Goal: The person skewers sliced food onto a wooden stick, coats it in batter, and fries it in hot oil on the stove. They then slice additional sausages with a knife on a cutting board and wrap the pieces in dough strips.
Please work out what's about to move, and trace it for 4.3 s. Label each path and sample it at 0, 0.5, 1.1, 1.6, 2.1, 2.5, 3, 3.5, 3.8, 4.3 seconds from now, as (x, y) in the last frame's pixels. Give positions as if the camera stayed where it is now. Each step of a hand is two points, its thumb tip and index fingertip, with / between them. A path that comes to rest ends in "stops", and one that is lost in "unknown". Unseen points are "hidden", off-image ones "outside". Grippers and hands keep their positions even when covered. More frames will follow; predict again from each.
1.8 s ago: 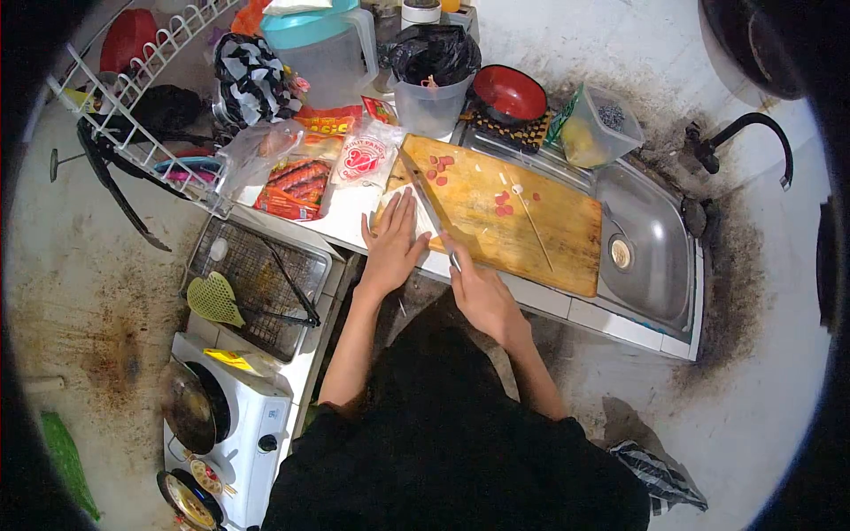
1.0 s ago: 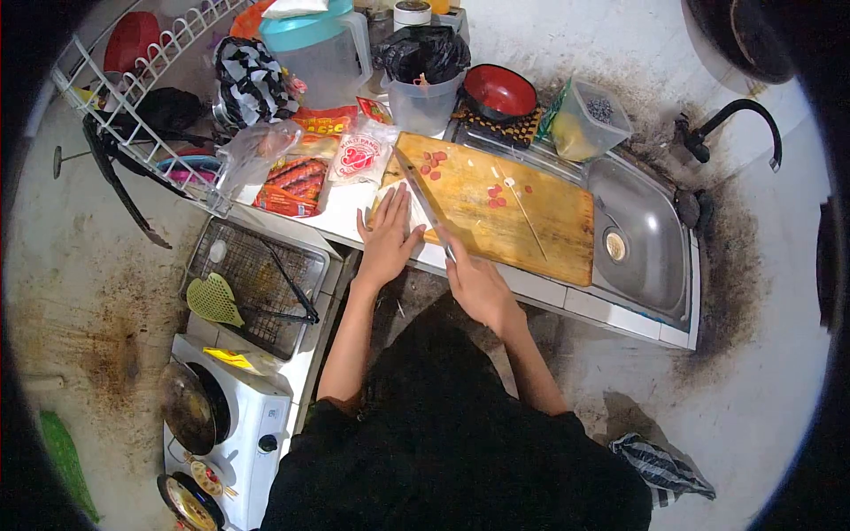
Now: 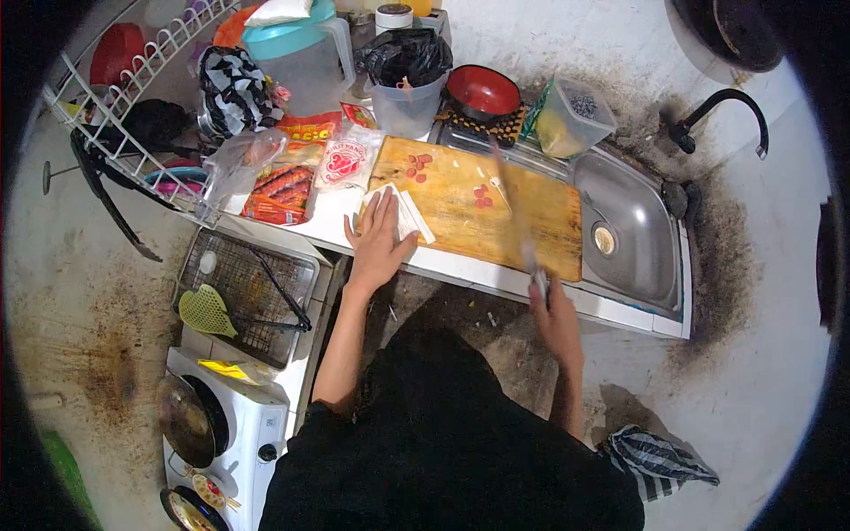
large kitchen knife: (521, 228) (544, 216) stops
small red sausage slice: hidden hidden (481, 201) (429, 236) (428, 235) (427, 231) hidden hidden hidden hidden
left hand: (415, 234)/(392, 196) (428, 252)/(431, 239) (419, 251)/(424, 245) (423, 245)/(414, 228) (423, 237)/(406, 215) (422, 235)/(403, 213) (418, 234)/(414, 226) (419, 231)/(413, 222) (419, 223)/(412, 217) (417, 223)/(416, 214)
right hand: (531, 289)/(539, 269) (551, 252)/(557, 233) (483, 206)/(483, 198) (437, 239)/(435, 231) (435, 244)/(430, 230) (433, 239)/(431, 223) (432, 241)/(430, 229) (431, 226)/(429, 219) (428, 221)/(429, 212) (432, 220)/(431, 211)

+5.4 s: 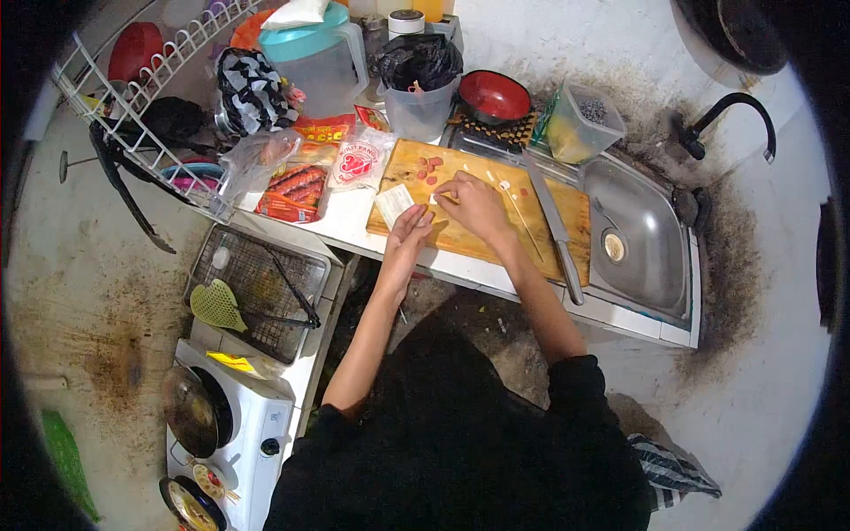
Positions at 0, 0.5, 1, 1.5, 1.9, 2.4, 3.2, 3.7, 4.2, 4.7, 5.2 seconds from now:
wooden skewer with rolled dough: (522, 218) (522, 218) (522, 218) (521, 215) (468, 227) (445, 236) (443, 238) (435, 241) (428, 236) stops
white dough strip: (433, 199) (435, 204) (441, 217) (424, 209) (390, 195) (382, 199) (380, 196) (372, 201) (377, 197) (385, 198) (404, 208)
left hand: (426, 224)/(420, 205) (432, 214)/(428, 204) (437, 221)/(438, 214) (419, 210)/(422, 194) (380, 196)/(389, 180) (372, 198)/(381, 180) (373, 195)/(381, 181) (375, 203)/(373, 191) (378, 201)/(377, 190) (387, 203)/(385, 194) (405, 210)/(402, 204)
right hand: (440, 199)/(443, 194) (442, 205)/(445, 199) (508, 218)/(515, 204) (531, 227)/(535, 223) (509, 263)/(508, 249) (493, 268)/(483, 252) (490, 271)/(478, 257) (482, 275)/(470, 260) (470, 268)/(462, 252) stops

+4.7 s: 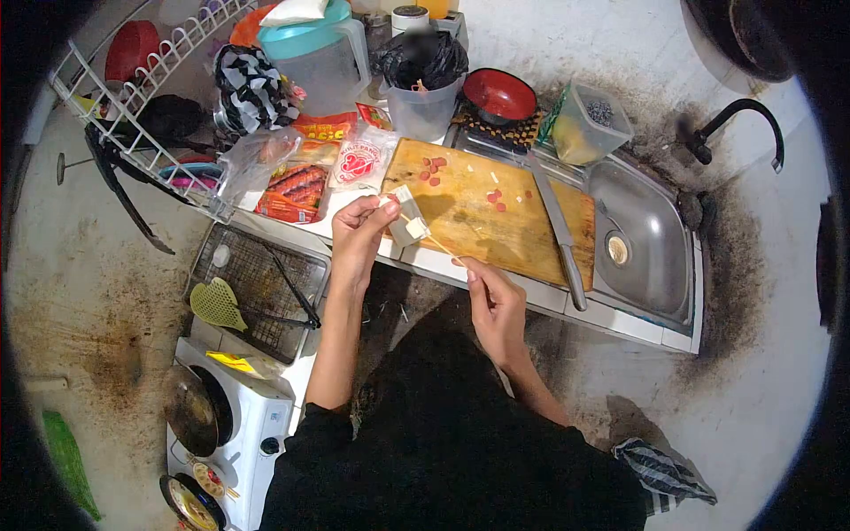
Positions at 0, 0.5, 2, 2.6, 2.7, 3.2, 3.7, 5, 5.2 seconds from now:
large kitchen knife: (560, 228) (560, 228) (560, 228) (561, 227) (561, 222) (446, 231) (429, 230) (432, 236) (447, 257)
wooden skewer with rolled dough: (432, 239) (437, 239) (537, 217) (521, 221) stops
white dough strip: (386, 202) (406, 212) (514, 189) (502, 184) stops
left hand: (389, 208)/(386, 199) (407, 215)/(404, 208) (421, 237)/(415, 213) (417, 242)/(409, 215) (413, 235)/(404, 208) (410, 233)/(386, 196) unknown
right hand: (473, 272)/(464, 260) (472, 272)/(464, 260) (541, 243)/(541, 231) (564, 279)/(575, 249) (565, 277)/(576, 246) (471, 289)/(468, 248) (453, 289)/(449, 250) (456, 296)/(453, 254) (473, 319)/(472, 275)

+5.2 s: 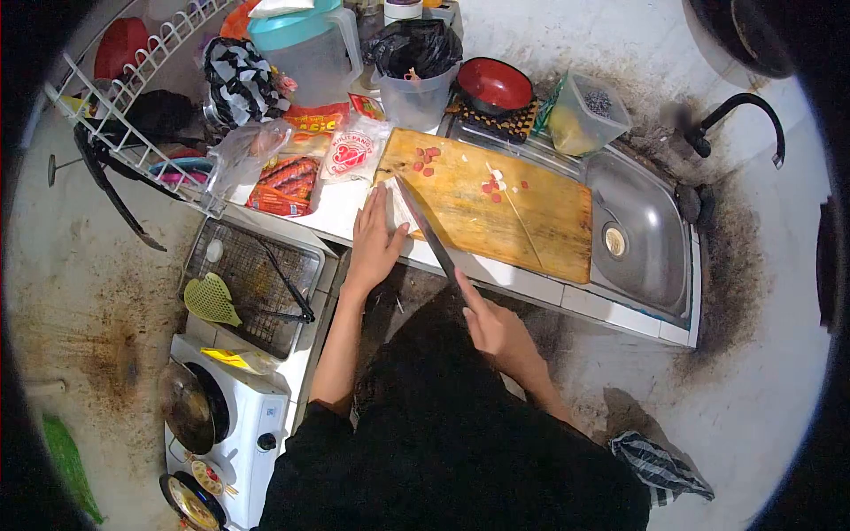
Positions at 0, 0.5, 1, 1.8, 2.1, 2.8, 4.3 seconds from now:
large kitchen knife: (440, 250) (556, 219) stops
folded white dough sheet: (396, 207) (395, 203) (413, 206) (406, 208) stops
white dough strip: hidden (417, 198) (417, 198) (439, 205) (441, 211) (436, 200) (433, 193)
left hand: (404, 224)/(380, 187) (417, 226)/(407, 197) (442, 235)/(435, 207) (428, 218)/(425, 186) (439, 225)/(439, 202) (445, 237)/(446, 229) (432, 208)/(429, 203)
right hand: (468, 312)/(467, 267) (558, 264)/(567, 236) (524, 224)/(528, 207) (458, 235)/(456, 230) (459, 238)/(458, 230) (463, 237)/(461, 228) (445, 205)/(444, 197)

